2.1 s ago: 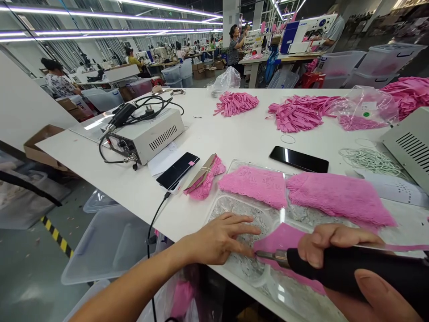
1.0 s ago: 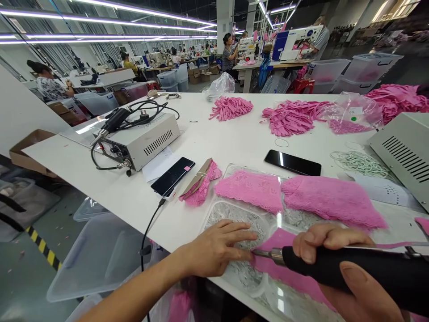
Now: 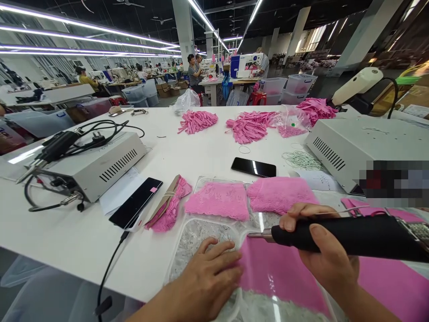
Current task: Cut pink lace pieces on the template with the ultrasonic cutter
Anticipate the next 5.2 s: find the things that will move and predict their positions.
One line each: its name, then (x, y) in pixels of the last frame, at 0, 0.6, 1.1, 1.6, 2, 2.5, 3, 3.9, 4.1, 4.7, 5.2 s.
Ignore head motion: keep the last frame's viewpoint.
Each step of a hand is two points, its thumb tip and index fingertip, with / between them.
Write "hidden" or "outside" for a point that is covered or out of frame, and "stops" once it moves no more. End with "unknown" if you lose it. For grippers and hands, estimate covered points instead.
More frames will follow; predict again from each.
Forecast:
black handheld ultrasonic cutter: (342, 236) (328, 243) (322, 247) (325, 247) (392, 243) (378, 242) (401, 238) outside outside outside outside
left hand: (235, 279)/(245, 274) (228, 292)/(239, 284) (227, 295)/(240, 285) (228, 295)/(240, 286) (235, 271)/(249, 262) (240, 267)/(252, 256) (240, 267)/(253, 256) (237, 265)/(252, 254) (237, 265)/(252, 255) (294, 265)/(301, 262) (298, 268)/(309, 261)
right hand: (308, 221)/(306, 218) (309, 229)/(306, 225) (304, 232)/(301, 228) (304, 233)/(298, 229) (361, 224)/(357, 221) (338, 223)/(335, 219) (363, 223)/(356, 221) outside/(417, 227) (422, 232)/(410, 230) outside outside

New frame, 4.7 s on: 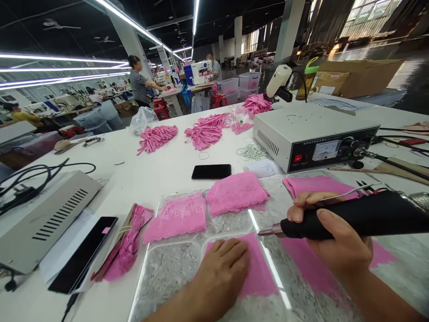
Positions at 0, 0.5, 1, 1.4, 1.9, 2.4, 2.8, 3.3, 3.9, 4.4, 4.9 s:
black handheld ultrasonic cutter: (345, 219) (348, 216) (338, 215) (349, 218) (355, 223) (374, 230) (379, 237) (402, 231) (403, 217) (398, 215) (398, 214)
left hand: (245, 265)/(254, 259) (251, 266)/(260, 254) (251, 264)/(262, 253) (253, 264)/(263, 254) (253, 265)/(264, 254) (256, 269)/(264, 260) (258, 277)/(263, 264) (261, 279)/(266, 263) (312, 297)/(305, 262) (316, 296)/(307, 263) (319, 296)/(307, 263)
right hand: (319, 209)/(313, 205) (318, 206)/(314, 202) (306, 206)/(303, 203) (318, 210)/(313, 207) (322, 217)/(316, 215) (342, 222)/(332, 218) (346, 232)/(334, 227) (372, 221)/(357, 217) (364, 205)/(356, 201) (356, 204)/(350, 202) (361, 204)/(354, 204)

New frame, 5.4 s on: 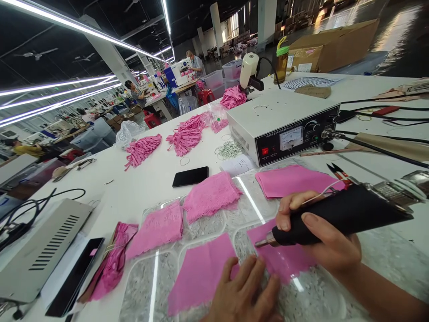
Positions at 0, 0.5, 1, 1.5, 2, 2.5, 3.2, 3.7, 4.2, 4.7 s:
black handheld ultrasonic cutter: (332, 218) (347, 220) (339, 224) (370, 204) (346, 202) (376, 195) (421, 187) (402, 190) outside outside
left hand: (285, 315)/(276, 277) outside/(277, 289) outside/(277, 288) (263, 275)/(263, 251) (259, 268)/(259, 244) (257, 264)/(257, 242) (256, 262)/(256, 244) (255, 262)/(255, 244) (246, 257)/(252, 243) (245, 258)/(254, 244)
right hand: (304, 211)/(297, 211) (321, 217)/(311, 215) (313, 223)/(306, 223) (339, 192)/(336, 190) (315, 195)/(312, 195) (344, 186)/(342, 186) (382, 177)/(379, 177) (366, 179)/(362, 180) (405, 185)/(397, 184) (403, 186)/(395, 188)

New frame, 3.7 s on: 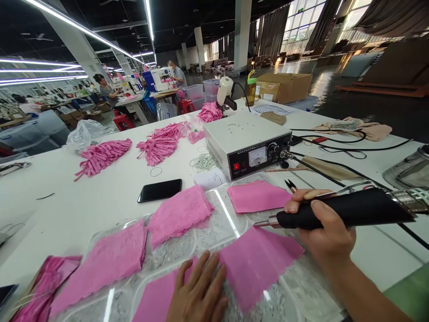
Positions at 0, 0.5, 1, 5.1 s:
black handheld ultrasonic cutter: (335, 211) (366, 216) (363, 219) hidden
pink lace piece with fabric layer: (158, 297) (158, 297) (158, 297) outside
left hand: (224, 290)/(225, 268) (215, 284)/(223, 266) (215, 285)/(224, 267) outside
right hand: (312, 201)/(309, 201) (337, 207)/(332, 205) (336, 208)/(331, 208) (179, 286)/(195, 292)

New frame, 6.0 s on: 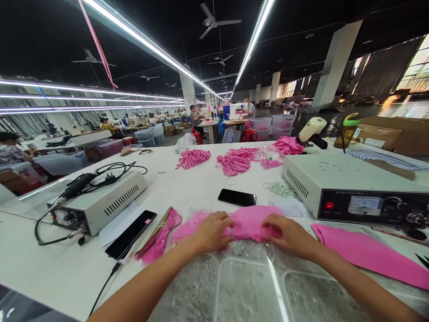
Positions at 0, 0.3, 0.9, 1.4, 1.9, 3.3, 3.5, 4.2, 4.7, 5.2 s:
pink lace piece: hidden hidden (257, 217) (251, 286) (264, 274) stops
pink lace piece: hidden hidden hidden hidden (244, 224) outside stops
plain pink fabric piece: hidden hidden hidden hidden hidden (353, 239) (350, 240) (351, 238) (369, 301) (378, 308)
left hand: (231, 236)/(230, 228) (244, 231)/(243, 223) (238, 220)/(237, 217) (215, 280)/(218, 284) (235, 245)/(239, 244) (332, 242)/(326, 234) (331, 241)/(325, 230) (343, 231)/(335, 225) (323, 304)/outside (320, 300)/(336, 320)
right hand: (268, 234)/(263, 230) (266, 228)/(267, 234) (279, 225)/(270, 226) (266, 258)/(259, 262) (241, 224)/(241, 220) (378, 258)/(375, 264) (372, 254)/(368, 260) (373, 255)/(361, 250) outside outside

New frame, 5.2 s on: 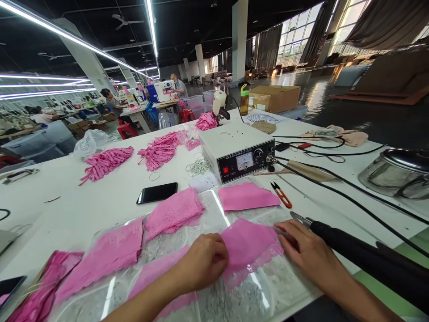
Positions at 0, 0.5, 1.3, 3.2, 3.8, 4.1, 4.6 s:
left hand: (217, 263)/(225, 274) (216, 263)/(224, 273) (217, 264)/(223, 274) (225, 266)/(232, 278) (223, 266)/(229, 280) (224, 267)/(230, 279) (231, 267)/(235, 270)
right hand: (283, 235)/(274, 230) (281, 240)/(278, 245) (286, 235)/(277, 230) (285, 245)/(277, 240) (246, 264)/(241, 267) (244, 261)/(240, 268) (242, 260)/(245, 272)

